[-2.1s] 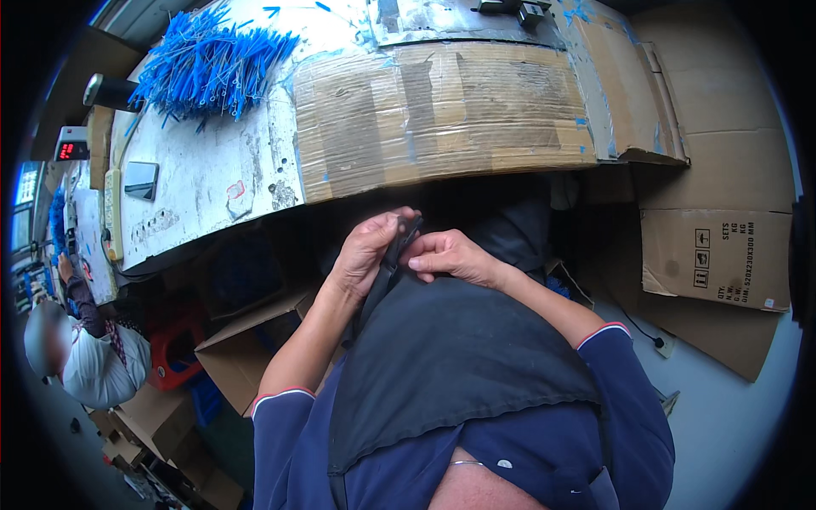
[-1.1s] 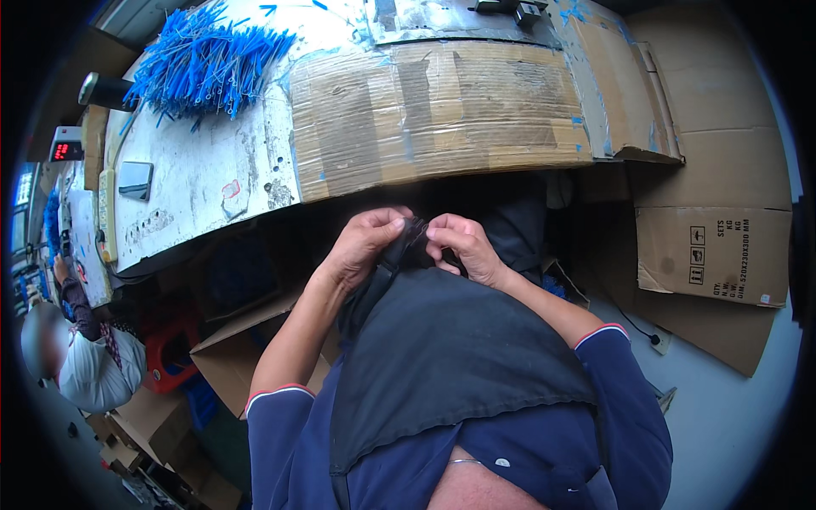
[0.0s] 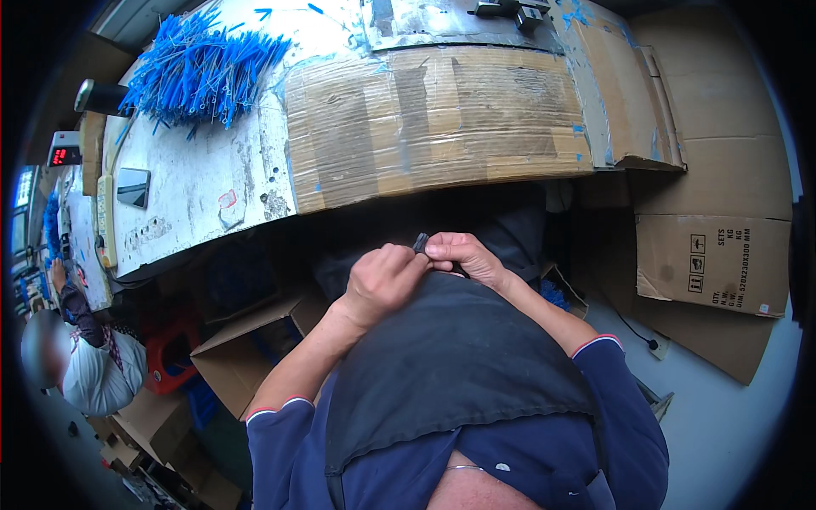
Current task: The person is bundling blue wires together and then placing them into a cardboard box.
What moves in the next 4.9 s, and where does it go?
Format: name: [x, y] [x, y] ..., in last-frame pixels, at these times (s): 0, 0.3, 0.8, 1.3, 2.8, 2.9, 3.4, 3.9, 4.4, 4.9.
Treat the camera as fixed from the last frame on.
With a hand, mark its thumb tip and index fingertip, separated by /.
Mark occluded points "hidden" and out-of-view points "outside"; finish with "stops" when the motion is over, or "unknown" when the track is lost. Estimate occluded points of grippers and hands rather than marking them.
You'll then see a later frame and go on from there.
left hand: [419, 262]/[422, 256] [394, 255]/[402, 256] [419, 267]/[415, 266] [421, 268]/[419, 259] [405, 257]/[409, 253] [406, 257]/[409, 254] [405, 254]/[410, 257] [405, 249]/[412, 254] [411, 259]/[405, 251] [401, 255]/[398, 253]
right hand: [430, 246]/[428, 253] [434, 248]/[430, 252] [433, 249]/[432, 252] [425, 240]/[420, 246] [418, 250]/[411, 241] [411, 260]/[409, 243] [409, 256]/[413, 253] [409, 257]/[413, 259] [416, 242]/[420, 263] [409, 252]/[422, 264]

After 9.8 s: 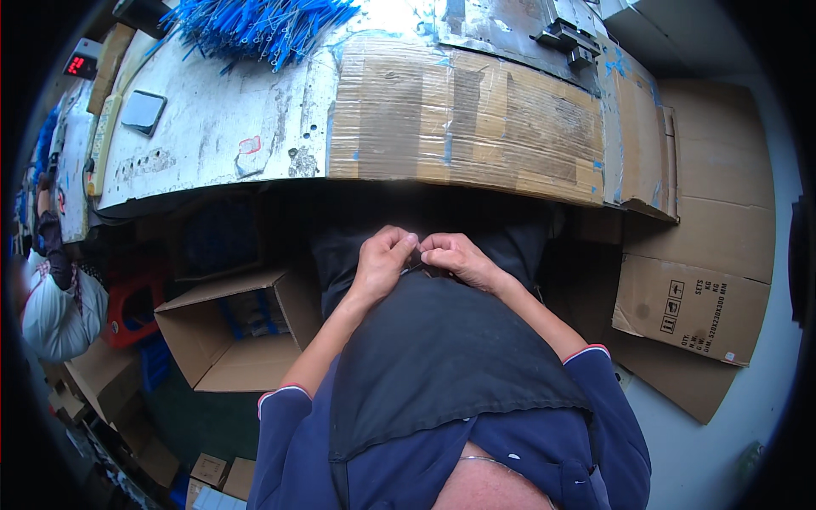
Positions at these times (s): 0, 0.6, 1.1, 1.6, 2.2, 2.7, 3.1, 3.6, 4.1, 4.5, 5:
left hand: [413, 236]/[415, 247] [384, 216]/[403, 226] [380, 213]/[394, 223] [391, 294]/[383, 282] [396, 292]/[394, 301] [394, 286]/[394, 297] [390, 286]/[390, 299] [365, 298]/[360, 311] [347, 312]/[341, 323] [342, 308]/[342, 311] [375, 289]/[378, 280]
right hand: [424, 258]/[422, 262] [410, 263]/[413, 274] [409, 278]/[409, 273] [409, 282]/[406, 269] [407, 292]/[402, 272] [403, 292]/[403, 280] [407, 291]/[407, 278] stops

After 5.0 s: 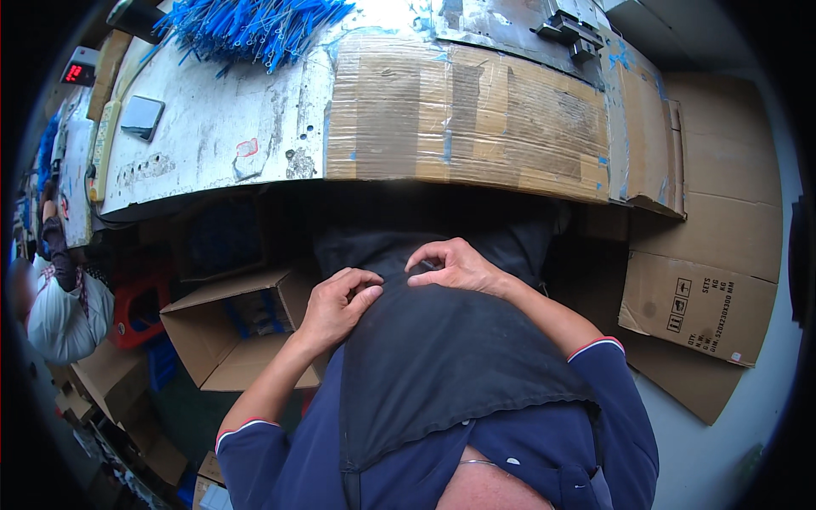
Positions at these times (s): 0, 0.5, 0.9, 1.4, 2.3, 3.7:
left hand: [377, 290]/[379, 280] [414, 277]/[418, 264] [420, 267]/[420, 253] [424, 269]/[425, 261] [435, 279]/[444, 256] [310, 276]/[309, 265]
right hand: [411, 286]/[409, 272] [429, 231]/[413, 247] [456, 207]/[422, 222] [451, 215]/[414, 225] [454, 205]/[426, 234] [536, 257]/[538, 252]

